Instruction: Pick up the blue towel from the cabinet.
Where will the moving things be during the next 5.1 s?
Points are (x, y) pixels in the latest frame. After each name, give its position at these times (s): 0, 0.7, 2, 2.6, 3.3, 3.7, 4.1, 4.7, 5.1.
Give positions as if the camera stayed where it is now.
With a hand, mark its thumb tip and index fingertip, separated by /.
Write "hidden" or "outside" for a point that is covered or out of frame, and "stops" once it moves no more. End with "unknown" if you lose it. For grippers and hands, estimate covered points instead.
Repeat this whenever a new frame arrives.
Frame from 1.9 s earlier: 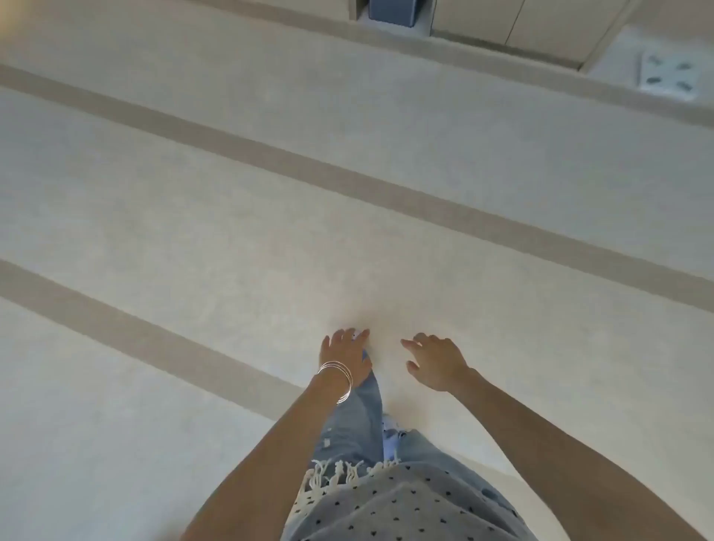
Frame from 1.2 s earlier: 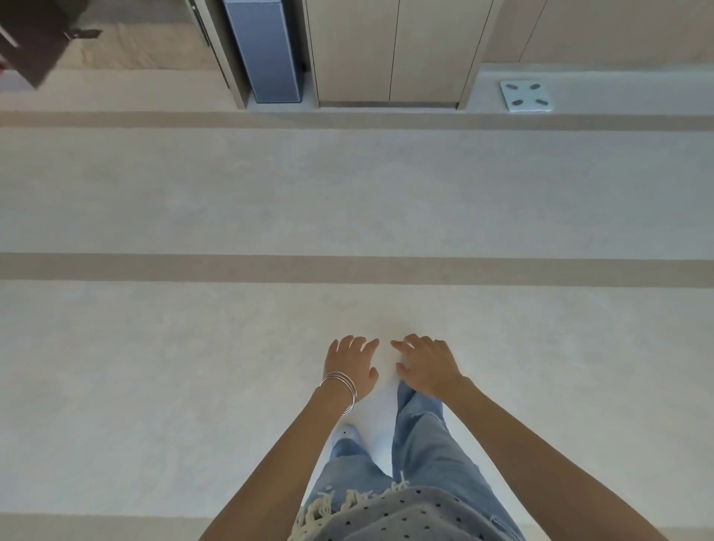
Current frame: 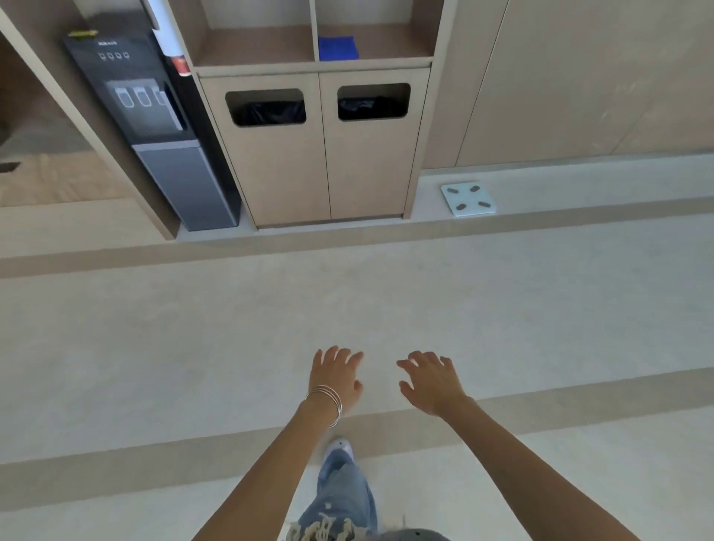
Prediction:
blue towel: (338, 48) (338, 48) (338, 48) (338, 48) (338, 48) (359, 54) (361, 55) (356, 62) (323, 111)
left hand: (356, 376)/(359, 346) (354, 252)/(353, 229) (360, 96)/(355, 85) (343, 67)/(331, 55) (344, 64)/(336, 55) (346, 63)/(337, 56) (343, 72)/(333, 62) (338, 88)/(326, 80) (324, 142)/(303, 141)
right hand: (400, 379)/(399, 358) (382, 242)/(383, 226) (371, 96)/(370, 86) (346, 55)/(339, 47) (350, 56)/(344, 55) (348, 58)/(342, 47) (355, 61)/(344, 55) (352, 70)/(346, 62) (330, 120)/(318, 115)

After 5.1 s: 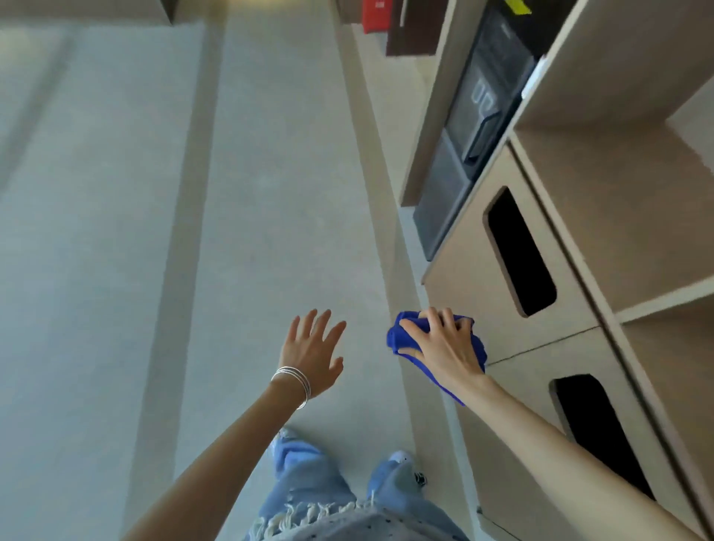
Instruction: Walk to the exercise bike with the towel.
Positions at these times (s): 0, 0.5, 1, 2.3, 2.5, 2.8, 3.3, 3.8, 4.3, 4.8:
blue towel: (435, 348) (218, 323) (93, 290) outside outside outside outside outside outside outside
left hand: (340, 356)/(341, 319) (147, 367)/(133, 335) (48, 352)/(23, 336) outside outside outside outside outside outside outside
right hand: (405, 363)/(417, 339) (199, 337)/(202, 308) (82, 314)/(82, 291) outside outside outside outside outside outside outside

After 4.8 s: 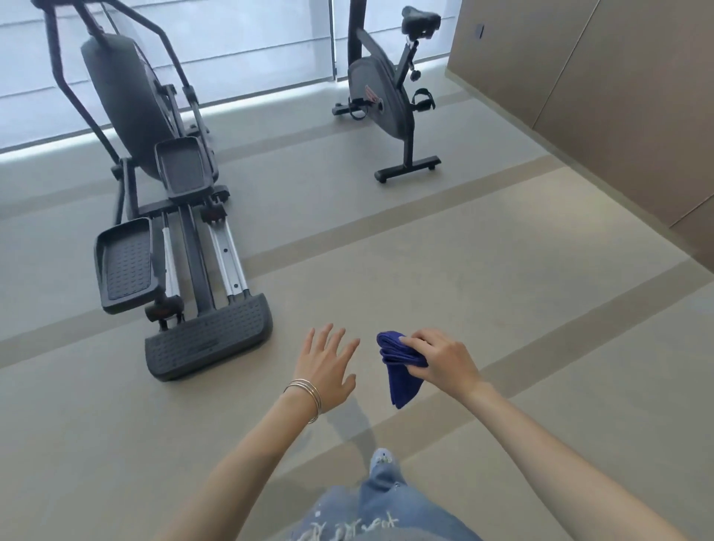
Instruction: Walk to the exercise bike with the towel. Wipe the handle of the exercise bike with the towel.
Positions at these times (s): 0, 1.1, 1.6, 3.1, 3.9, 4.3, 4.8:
blue towel: (402, 361) (393, 187) (415, 133) (371, 42) outside outside outside
left hand: (354, 370)/(355, 333) (358, 203)/(356, 189) (388, 144)/(383, 135) (353, 42)/(351, 36) outside outside outside
right hand: (417, 370)/(407, 346) (401, 190)/(398, 177) (423, 139)/(419, 128) (374, 42)/(371, 36) outside outside outside

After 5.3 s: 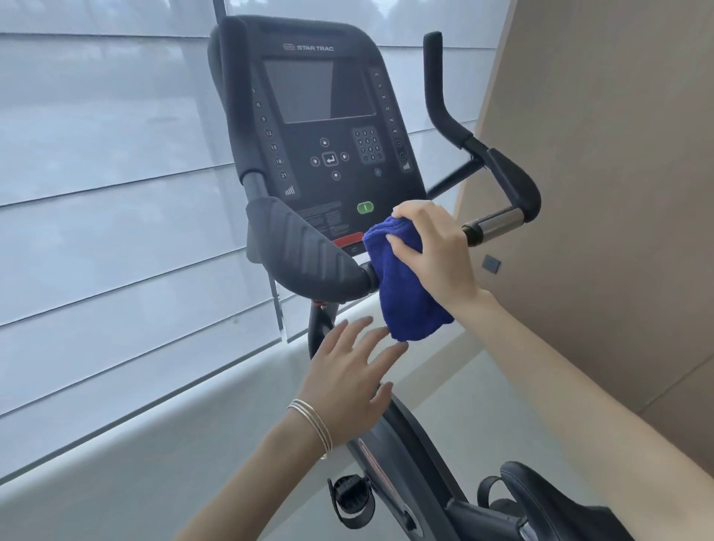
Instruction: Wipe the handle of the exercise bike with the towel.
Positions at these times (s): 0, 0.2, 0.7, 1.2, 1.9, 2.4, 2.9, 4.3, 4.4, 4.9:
blue towel: (407, 279) (408, 278) (404, 284) (434, 267) (404, 275) (405, 279) (397, 283) (401, 261) stops
left hand: (385, 389)/(397, 346) (354, 316)/(362, 283) (360, 288)/(340, 257) stops
right hand: (397, 233)/(399, 215) (398, 235)/(408, 221) (390, 267)/(384, 238) (409, 240)/(409, 232) (374, 250)/(374, 244) (385, 259)/(386, 246) (379, 265)/(383, 252) (400, 282)/(402, 242) (399, 278)/(403, 244) (381, 269)/(374, 233)

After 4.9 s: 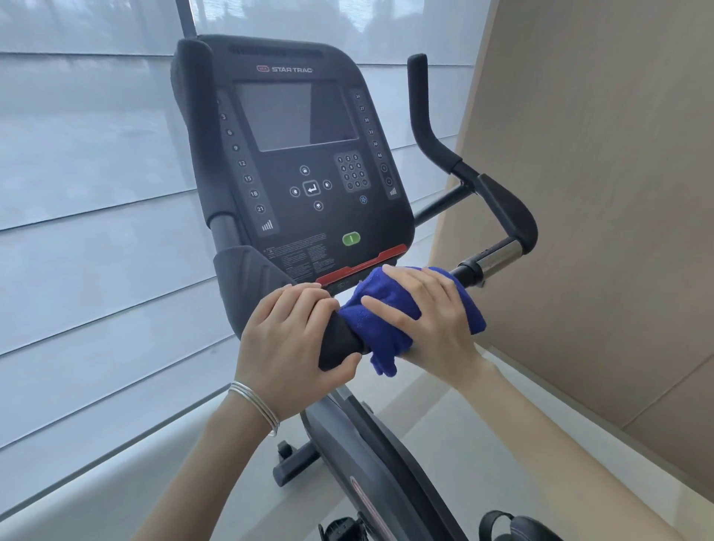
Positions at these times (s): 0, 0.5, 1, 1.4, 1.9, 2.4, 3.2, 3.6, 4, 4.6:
blue towel: (402, 315) (402, 316) (408, 316) (402, 315) (413, 307) (495, 269) (473, 277) (485, 264) (475, 279) (491, 267)
left hand: (352, 348)/(329, 316) (356, 347)/(332, 317) (355, 350)/(330, 318) (354, 348)/(332, 317) (375, 351)/(336, 333) (391, 344)/(360, 323) (394, 337)/(359, 325) (394, 338)/(358, 325) (393, 338)/(356, 326) (408, 326)/(362, 323)
right hand: (374, 322)/(365, 285) (377, 359)/(347, 301) (414, 301)/(383, 267) (387, 333)/(377, 297) (403, 299)/(402, 289) (473, 253)/(479, 252) (451, 260)/(449, 259) (483, 265)/(481, 244) (452, 270)/(447, 262) (493, 285)/(488, 236)

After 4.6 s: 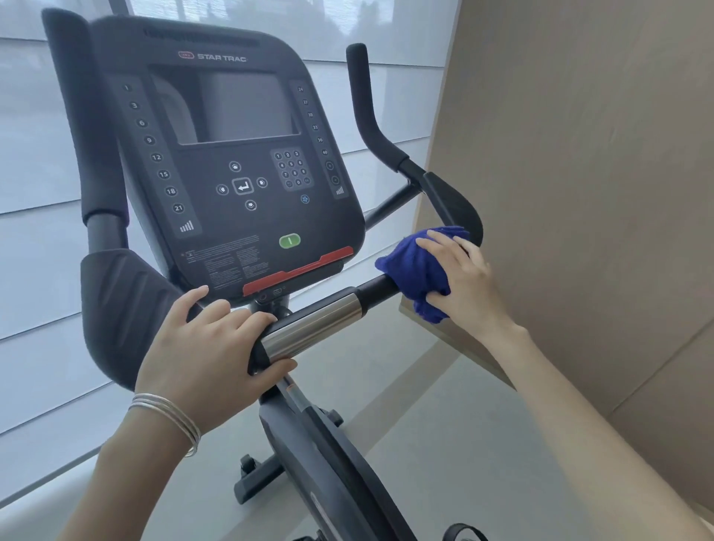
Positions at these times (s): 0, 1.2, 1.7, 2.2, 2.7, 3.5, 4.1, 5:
blue towel: (426, 271) (310, 368) (302, 374) (342, 342) (301, 377) (376, 339) (444, 301) (401, 344)
left hand: (300, 342)/(267, 337) (228, 373)/(226, 344) (227, 370)/(226, 343) (227, 372)/(226, 343) (227, 373)/(224, 346) (291, 371)/(273, 316) (337, 339)/(322, 293) (332, 344)/(320, 296)
right hand: (429, 290)/(422, 237) (308, 375)/(328, 351) (297, 376)/(318, 360) (333, 357)/(360, 333) (302, 379)/(316, 358) (381, 338)/(393, 318) (447, 298)/(458, 283) (404, 345)/(417, 326)

